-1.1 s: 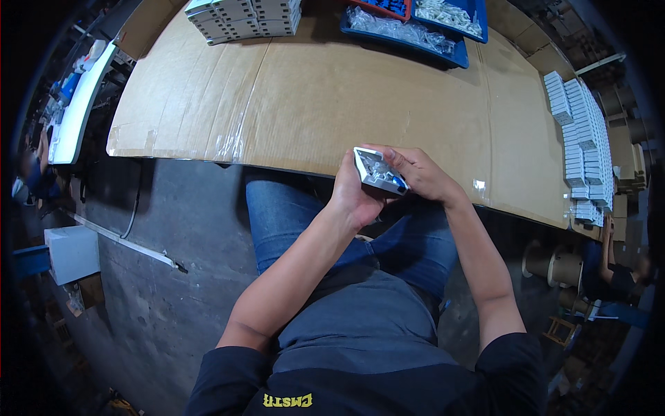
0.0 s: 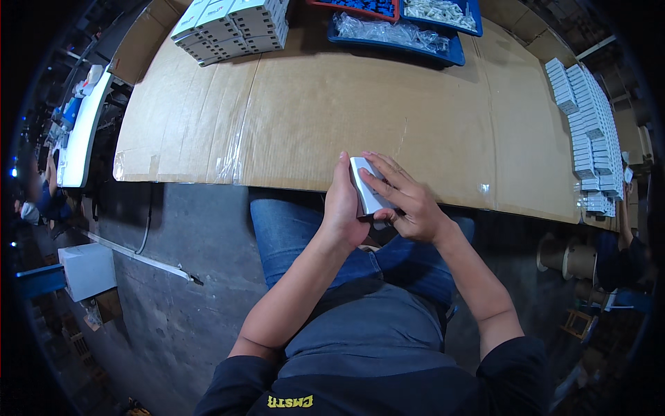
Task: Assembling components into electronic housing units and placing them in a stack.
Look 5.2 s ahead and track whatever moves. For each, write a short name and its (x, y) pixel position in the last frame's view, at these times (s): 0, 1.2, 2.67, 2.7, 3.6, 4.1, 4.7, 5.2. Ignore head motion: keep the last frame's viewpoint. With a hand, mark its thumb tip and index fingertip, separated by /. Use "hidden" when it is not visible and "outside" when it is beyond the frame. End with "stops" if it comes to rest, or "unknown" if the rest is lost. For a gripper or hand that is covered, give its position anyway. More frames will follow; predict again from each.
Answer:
white plastic housing unit: (370, 187) (381, 184) (389, 207) (389, 207) (390, 202) (381, 178) (374, 174) (401, 156)
left hand: (343, 156)/(373, 160) (387, 199)/(384, 150) (384, 227)/(386, 194) (384, 227)/(385, 194) (379, 215)/(381, 188) (364, 179)/(366, 173) (361, 178)/(380, 175) (404, 189)/(382, 152)
right hand: (374, 214)/(360, 172) (402, 192)/(397, 171) (395, 222)/(403, 196) (395, 223)/(403, 196) (396, 223)/(406, 197) (395, 184)/(395, 170) (407, 174)/(412, 151) (379, 189)/(421, 133)

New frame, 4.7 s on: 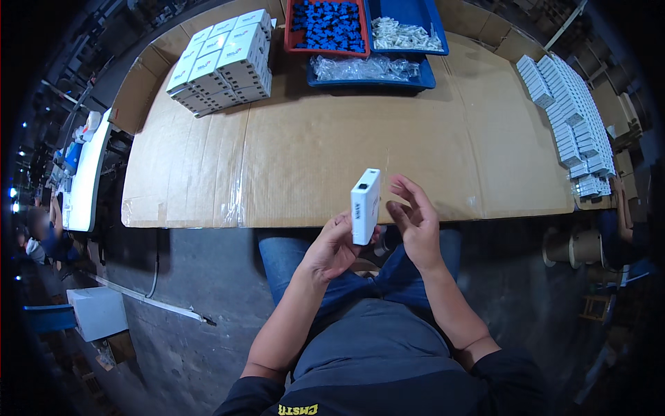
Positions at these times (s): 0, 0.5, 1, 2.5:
white plastic housing unit: (365, 206) (385, 187) (417, 182) (579, 129)
left hand: (353, 211)/(371, 206) (392, 215)/(368, 186) (361, 205)/(368, 187) (426, 206)/(416, 211)
right hand: (394, 202)/(397, 180) (369, 219)/(401, 164) (408, 209)/(431, 162) (569, 118)/(581, 129)

